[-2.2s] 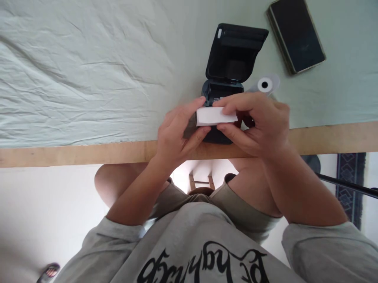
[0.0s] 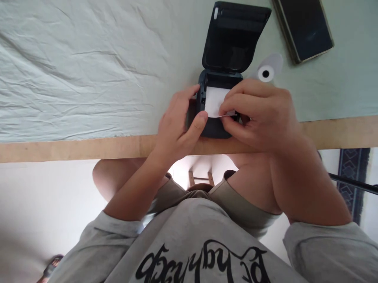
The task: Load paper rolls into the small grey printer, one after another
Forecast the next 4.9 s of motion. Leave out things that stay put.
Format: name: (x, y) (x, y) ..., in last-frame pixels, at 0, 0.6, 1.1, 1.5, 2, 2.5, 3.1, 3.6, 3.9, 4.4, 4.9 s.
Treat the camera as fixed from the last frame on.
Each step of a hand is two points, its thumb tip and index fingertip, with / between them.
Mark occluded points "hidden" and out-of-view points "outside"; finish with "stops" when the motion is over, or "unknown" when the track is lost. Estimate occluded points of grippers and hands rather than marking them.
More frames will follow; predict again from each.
left hand: (211, 116)/(206, 90) (215, 120)/(206, 89) (212, 121)/(205, 88) (212, 121)/(197, 79) (210, 125)/(216, 95) (212, 124)/(215, 95) (211, 122)/(215, 96) (212, 120)/(215, 98) (218, 127)/(209, 86) (218, 137)/(205, 90) (222, 140)/(198, 87)
right hand: (224, 116)/(221, 118) (232, 101)/(227, 101) (256, 68)/(286, 5) unknown

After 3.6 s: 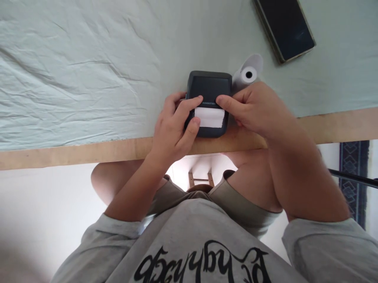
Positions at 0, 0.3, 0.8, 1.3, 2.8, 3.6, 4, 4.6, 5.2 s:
small grey printer with hinged lid: (209, 104) (209, 104) (209, 104) (205, 104) (203, 106) (204, 104) (203, 105) (201, 106) (201, 110)
left hand: (199, 121)/(203, 99) (207, 127)/(196, 89) (210, 136)/(194, 93) (214, 140)/(187, 90) (207, 146)/(183, 95) (208, 144)/(188, 96) (204, 133)/(183, 94) (197, 125)/(183, 95) (195, 129)/(182, 97)
right hand: (212, 100)/(239, 119) (215, 94)/(234, 120) (220, 86)/(232, 123) (212, 97)/(233, 119) (226, 116)/(231, 121) (225, 115)/(231, 117) (231, 106)/(233, 105) (223, 73)/(233, 77) (210, 103)/(202, 91)

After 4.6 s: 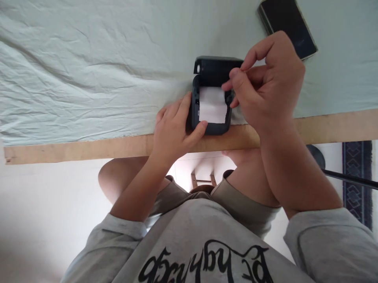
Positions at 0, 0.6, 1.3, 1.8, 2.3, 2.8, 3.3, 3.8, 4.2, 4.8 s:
white paper roll with wide core: (212, 97) (215, 102) (317, 58) (287, 72) (288, 72) (292, 72) stops
white paper roll with narrow core: (250, 81) (250, 81) (250, 81) (250, 81) (250, 81) (251, 79) (246, 84) (241, 84) (242, 85) (242, 88)
right hand: (235, 72)/(244, 76) (218, 102)/(210, 91) (320, 65)/(319, 63) (272, 80)/(279, 75) (279, 79)/(295, 54) (244, 83)/(247, 71) (242, 94)/(236, 80) (243, 98)/(239, 70) (234, 102)/(239, 74) (233, 102)/(235, 82)

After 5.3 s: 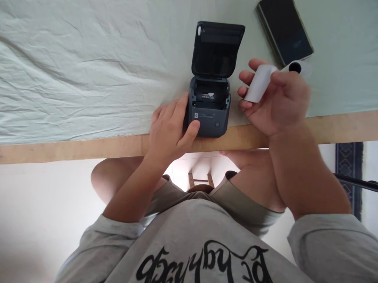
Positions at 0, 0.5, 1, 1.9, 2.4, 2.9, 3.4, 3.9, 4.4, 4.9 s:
white paper roll with narrow core: (258, 84) (236, 86) (213, 87) (209, 102) (209, 102) (209, 102) hidden hidden hidden hidden
left hand: (199, 120)/(191, 95) (200, 121)/(190, 94) (200, 121)/(192, 95) (199, 118)/(193, 96) (202, 118)/(192, 97) (200, 121)/(192, 96) (200, 121)/(196, 90) (203, 122)/(203, 92) (209, 128)/(194, 91) (186, 112)/(180, 106)

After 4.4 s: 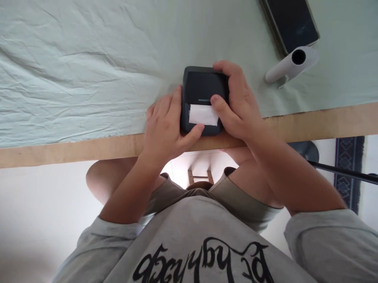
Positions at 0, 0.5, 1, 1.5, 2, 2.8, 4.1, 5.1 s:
left hand: (205, 126)/(188, 85) (180, 109)/(173, 103) (183, 101)/(177, 107) (182, 106)/(182, 101) (206, 131)/(190, 90) (207, 130)/(186, 88) (209, 142)/(190, 91) (198, 123)/(187, 91)
right hand: (211, 100)/(206, 70) (212, 100)/(208, 72) (211, 101)/(210, 70) (212, 100)/(209, 70) (206, 126)/(210, 72) (211, 139)/(208, 73) (212, 139)/(218, 49) (225, 68)/(231, 56)

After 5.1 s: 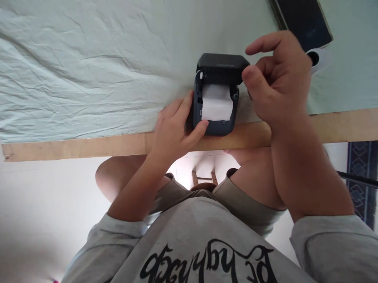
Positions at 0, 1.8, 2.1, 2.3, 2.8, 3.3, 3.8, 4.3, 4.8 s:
white paper roll with wide core: (314, 61) (314, 61) (314, 61) (314, 61) (314, 61) (298, 60) (223, 79) (219, 80) (216, 89)
white paper roll with narrow core: (216, 95) (286, 46) (273, 73) (261, 73) (253, 72) stops
left hand: (208, 123)/(198, 92) (199, 119)/(196, 93) (201, 119)/(197, 92) (201, 119)/(198, 92) (201, 118)/(195, 91) (202, 118)/(195, 91) (208, 124)/(199, 91) (211, 130)/(196, 94) (210, 129)/(196, 95)
right hand: (239, 68)/(244, 57) (295, 47)/(290, 43) (244, 86)/(265, 86) (240, 86)/(255, 75) (298, 75)/(332, 30) (284, 76)/(329, 41) (227, 86)/(218, 58) (224, 90)/(218, 82) (229, 94)/(223, 100)

